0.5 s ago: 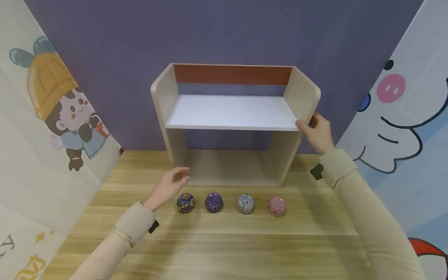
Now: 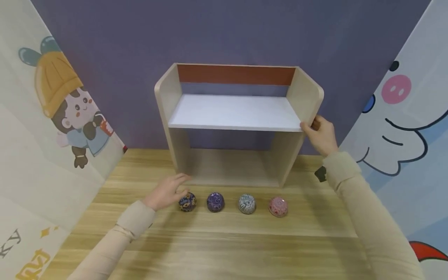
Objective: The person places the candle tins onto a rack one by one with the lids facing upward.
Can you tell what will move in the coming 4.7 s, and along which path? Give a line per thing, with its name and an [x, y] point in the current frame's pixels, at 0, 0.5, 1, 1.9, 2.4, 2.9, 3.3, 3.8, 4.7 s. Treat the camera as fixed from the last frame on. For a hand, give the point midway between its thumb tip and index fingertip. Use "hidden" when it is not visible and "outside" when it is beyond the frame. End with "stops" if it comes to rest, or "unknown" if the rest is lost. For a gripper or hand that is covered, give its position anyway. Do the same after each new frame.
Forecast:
navy and yellow patterned candle tin: [188, 202] [188, 202] [190, 202] [191, 191] [193, 181] [197, 176] [200, 175] [201, 176] [209, 173]
left hand: [192, 184] [191, 205] [193, 206] [191, 192] [196, 182] [202, 175] [206, 176] [206, 178] [216, 173]

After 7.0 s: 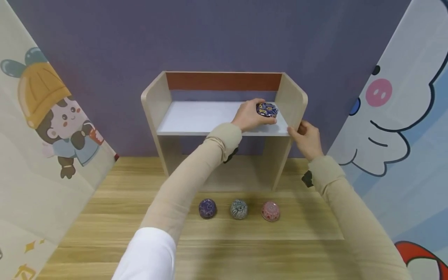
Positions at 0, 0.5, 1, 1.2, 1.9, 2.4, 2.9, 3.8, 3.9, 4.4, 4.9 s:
navy and yellow patterned candle tin: [267, 110] [271, 111] [275, 115] [276, 115] stops
left hand: [273, 109] [277, 109] [280, 112] [280, 113] [282, 114] [281, 114] [279, 105] [255, 114] [252, 120] [239, 141] [227, 164]

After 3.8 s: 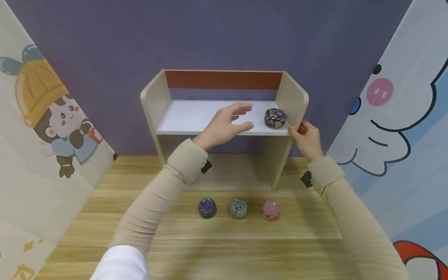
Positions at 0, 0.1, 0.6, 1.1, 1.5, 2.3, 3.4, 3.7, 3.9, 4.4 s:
purple patterned candle tin: [207, 208] [207, 208] [207, 208] [207, 208] [207, 208] [207, 208] [208, 209] [207, 208] [209, 207] [211, 193]
left hand: [255, 114] [252, 120] [239, 141] [227, 164] [221, 182] [213, 210] [212, 212] [211, 211] [211, 208] [215, 193]

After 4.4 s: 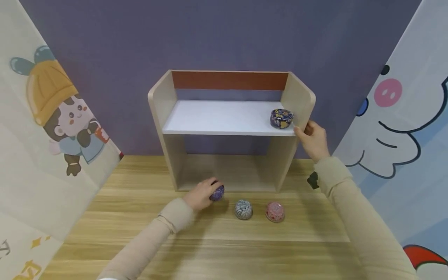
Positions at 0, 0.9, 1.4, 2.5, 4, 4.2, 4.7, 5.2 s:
purple patterned candle tin: [217, 192] [214, 177] [215, 176] [216, 179] [217, 165] [220, 159] [229, 138] [241, 121]
left hand: [220, 193] [222, 179] [224, 177] [223, 180] [225, 165] [228, 158] [237, 136] [249, 118]

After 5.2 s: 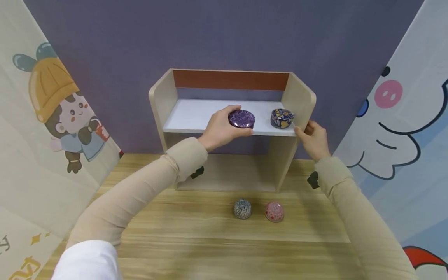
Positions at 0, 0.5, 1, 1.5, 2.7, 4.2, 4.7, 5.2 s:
purple patterned candle tin: [242, 120] [247, 108] [248, 101] [246, 104] [250, 114] stops
left hand: [249, 117] [253, 105] [254, 98] [252, 101] [256, 112] [257, 112] [256, 110] [255, 93]

